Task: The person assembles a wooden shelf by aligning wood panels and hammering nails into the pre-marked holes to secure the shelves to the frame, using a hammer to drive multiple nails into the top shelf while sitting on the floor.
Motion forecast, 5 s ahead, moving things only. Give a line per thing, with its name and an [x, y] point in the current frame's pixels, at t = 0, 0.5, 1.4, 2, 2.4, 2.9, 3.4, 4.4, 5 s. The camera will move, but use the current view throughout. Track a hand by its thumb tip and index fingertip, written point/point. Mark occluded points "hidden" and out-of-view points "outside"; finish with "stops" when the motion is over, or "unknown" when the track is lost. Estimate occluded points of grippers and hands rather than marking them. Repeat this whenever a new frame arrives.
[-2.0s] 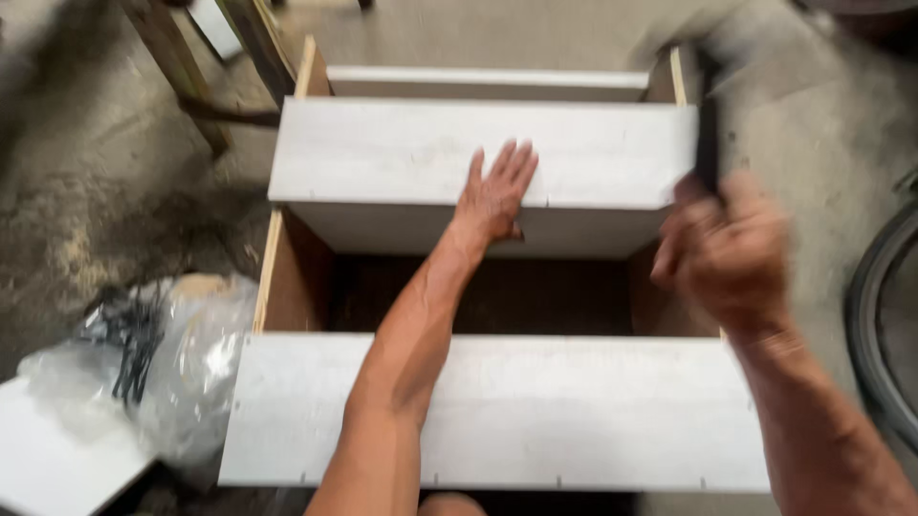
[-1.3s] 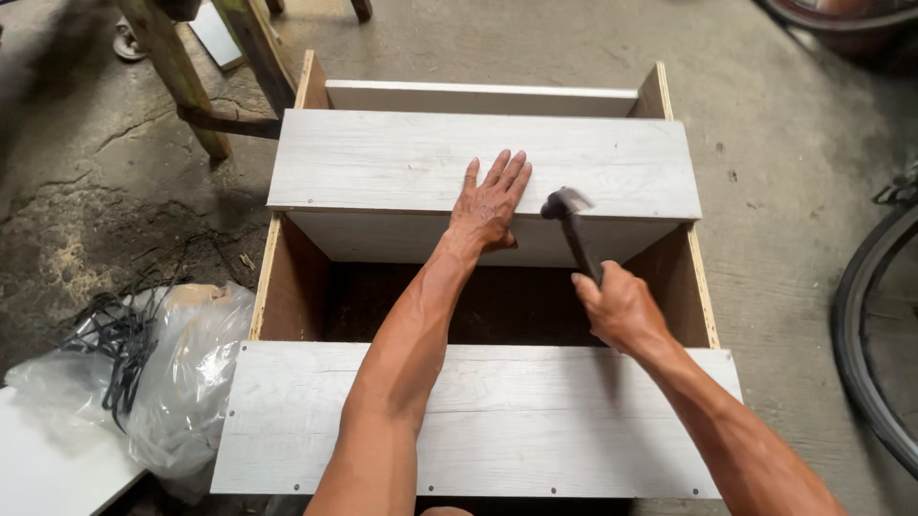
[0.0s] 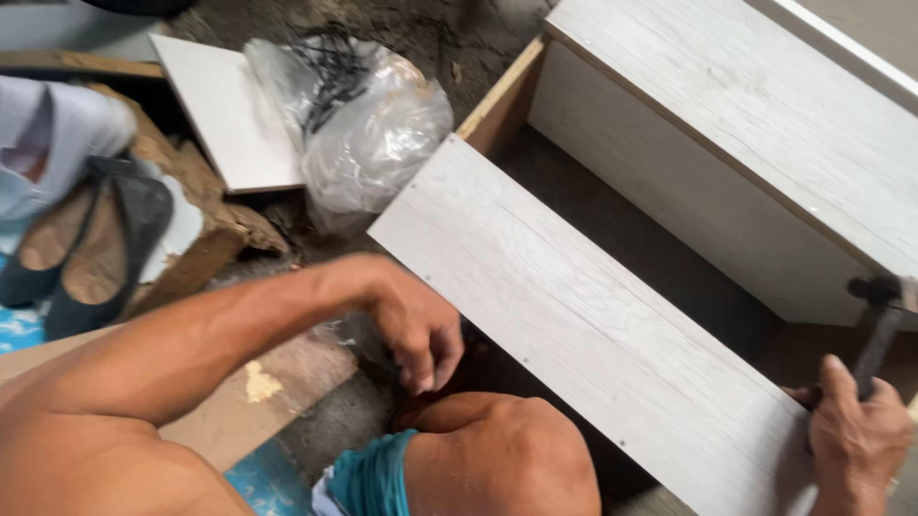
claw hammer: [876, 333] [898, 353] [901, 366] [915, 369] outside [916, 361] outside outside [885, 116]
small metal nail: hidden hidden hidden [790, 105] [781, 97] [787, 99] [780, 107] [772, 104] [762, 114]
left hand: [425, 374]/[429, 378] [410, 321]/[419, 308] [578, 257]/[580, 258] [746, 117]/[744, 116] [744, 118]/[742, 118] [753, 124]/[748, 125] [754, 133]/[743, 133] [733, 129]/[744, 120] [700, 84]/[748, 61]
right hand: [836, 361]/[831, 390] [850, 374]/[842, 399] [857, 384]/[846, 406] [871, 388]/[851, 412] [873, 386]/[852, 412] [870, 385]/[851, 411] [884, 231]/[860, 240] [855, 157]/[837, 166] [858, 178]/[836, 196]

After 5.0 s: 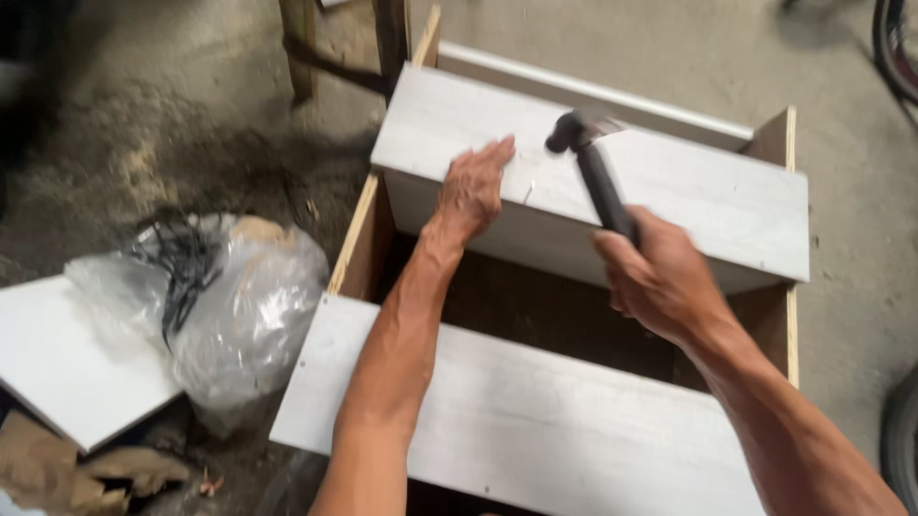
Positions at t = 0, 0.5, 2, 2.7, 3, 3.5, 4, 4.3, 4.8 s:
claw hammer: [600, 182] [646, 133] [699, 123] [586, 196] [572, 232] [647, 303] [600, 324] [600, 324] [551, 304]
left hand: [485, 171]/[510, 144] [492, 171]/[499, 139] [494, 175]/[505, 153] [491, 176]/[506, 152] [496, 178]/[510, 154] [513, 236]/[524, 180] [504, 224]/[524, 182] [510, 236]/[526, 183] [504, 219]/[531, 196]
right hand: [606, 230]/[603, 243] [643, 201]/[632, 203] [648, 215]/[637, 213] [587, 247]/[588, 259] [574, 265]/[581, 281] [639, 341]/[654, 335] [622, 363]/[640, 347] [614, 361]/[637, 347] [589, 315]/[586, 299]

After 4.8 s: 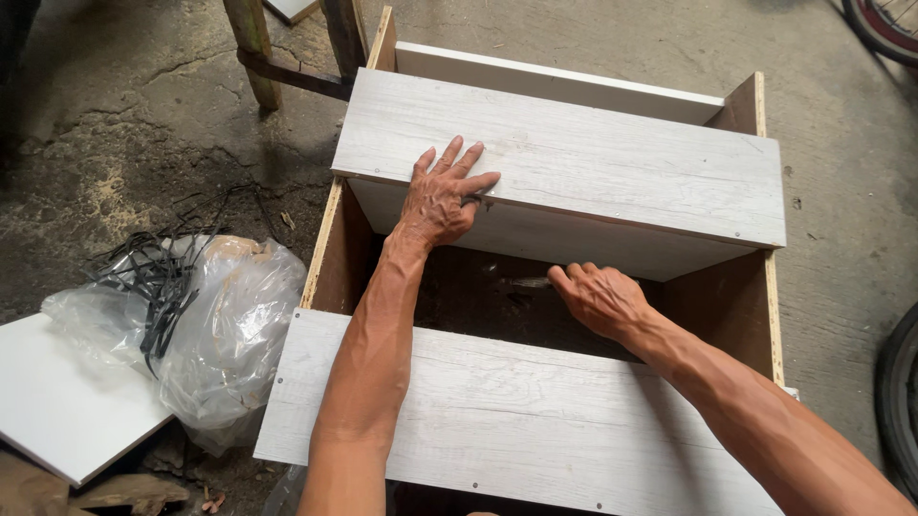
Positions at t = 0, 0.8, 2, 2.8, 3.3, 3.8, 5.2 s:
claw hammer: [531, 282] [515, 260] [584, 227] [523, 146] [504, 158] [509, 153] [542, 162]
small metal nail: [489, 188] [489, 188] [489, 188] [489, 188] [491, 190] [492, 192] [506, 181]
left hand: [473, 203]/[497, 178] [450, 203]/[495, 176] [449, 201]/[489, 159] [451, 193]/[480, 139] [446, 153]/[448, 147] [471, 168]/[469, 142] [501, 183]/[512, 175]
right hand: [570, 289]/[565, 273] [541, 275]/[543, 255] [610, 251]/[586, 231] [464, 85]/[495, 117] [408, 123]/[429, 142] [458, 108]/[486, 137] [532, 95]/[544, 131]

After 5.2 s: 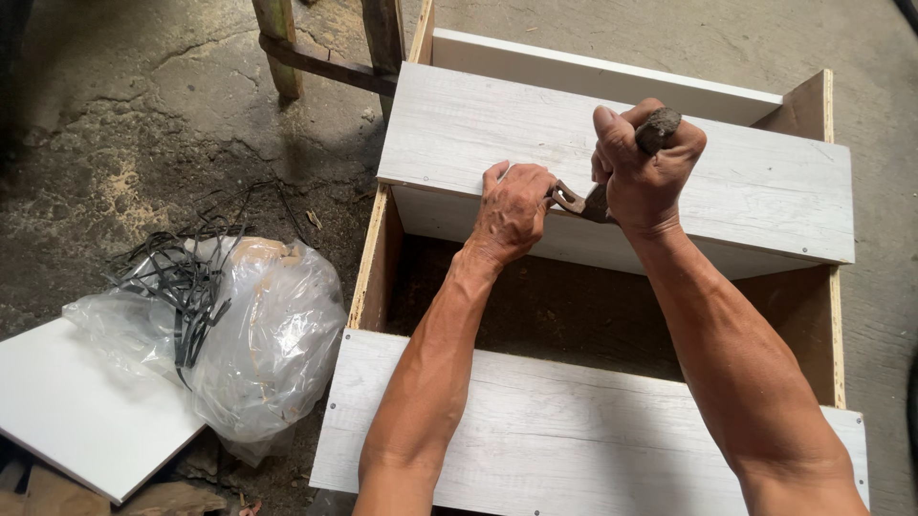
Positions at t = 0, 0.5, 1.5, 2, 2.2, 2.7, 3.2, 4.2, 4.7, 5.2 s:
claw hammer: [608, 186] [610, 188] [723, 273] [774, 347] [773, 387] [721, 455] [717, 449] [753, 489] [748, 499] [747, 500]
small metal nail: [552, 195] [553, 192] [613, 253] [612, 247] hidden hidden hidden hidden hidden hidden
left hand: [543, 194]/[556, 186] [544, 191]/[554, 190] [600, 245]/[616, 236] [604, 266]/[615, 242] [590, 248]/[597, 243] outside outside/[330, 506] [366, 476]/[361, 474] [370, 475]/[365, 471] [374, 481]/[368, 478]
right hand: [603, 112]/[611, 152] [624, 113]/[627, 152] [723, 161]/[729, 216] [811, 251]/[808, 306] [800, 304]/[801, 360] [653, 381]/[677, 412] [674, 357]/[695, 392] [821, 481]/[803, 491] [811, 510]/[792, 505] [808, 514]/[791, 513]

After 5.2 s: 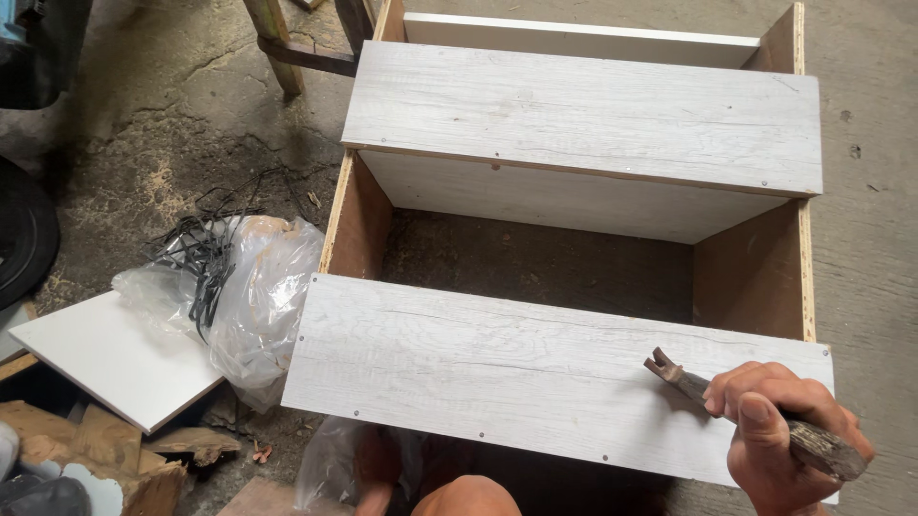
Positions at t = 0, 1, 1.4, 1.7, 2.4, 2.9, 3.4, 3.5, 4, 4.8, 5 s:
claw hammer: [706, 391] [765, 423] [788, 416] [760, 318] [563, 103] [553, 117] [530, 140] [539, 113] [533, 103] [532, 110] [527, 127]
left hand: [403, 438]/[397, 435] [499, 127]/[500, 125] [497, 133]/[499, 131] [498, 136]/[499, 134] [497, 141]/[498, 140] [494, 138]/[496, 147] [494, 140]/[495, 142] [494, 142]/[495, 144] [491, 140]/[491, 142] [491, 147]/[491, 144] [494, 148]/[493, 149]
right hand: [758, 395]/[748, 400] [828, 500]/[793, 444] [855, 467]/[847, 447] [791, 385]/[763, 350] [564, 155]/[559, 149] [553, 163]/[561, 170] [536, 170]/[548, 186] [544, 151]/[555, 166] [540, 140]/[553, 159] [537, 148]/[550, 163] [532, 165]/[545, 174]

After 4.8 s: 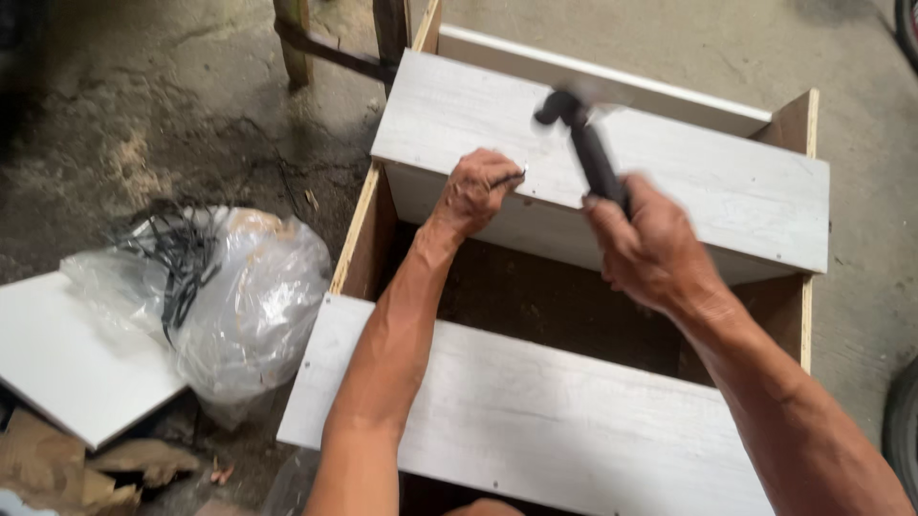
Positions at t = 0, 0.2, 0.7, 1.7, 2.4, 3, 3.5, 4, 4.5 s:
claw hammer: [591, 155] [579, 170] [592, 167] [710, 115] [654, 124] [626, 158] [565, 197] [601, 156] [720, 115]
left hand: [521, 175]/[520, 172] [523, 177]/[521, 177] [491, 159]/[505, 151] [492, 159]/[504, 150] [491, 162]/[501, 151] [489, 158]/[503, 146] [487, 153]/[502, 144] [488, 160]/[501, 149] [491, 167]/[503, 157]
right hand: [592, 196]/[598, 211] [580, 210]/[587, 220] [596, 206]/[600, 223] [635, 198]/[629, 197] [622, 201]/[618, 215] [589, 218]/[601, 223] [577, 221]/[584, 235] [606, 206]/[607, 225] [633, 201]/[630, 211]

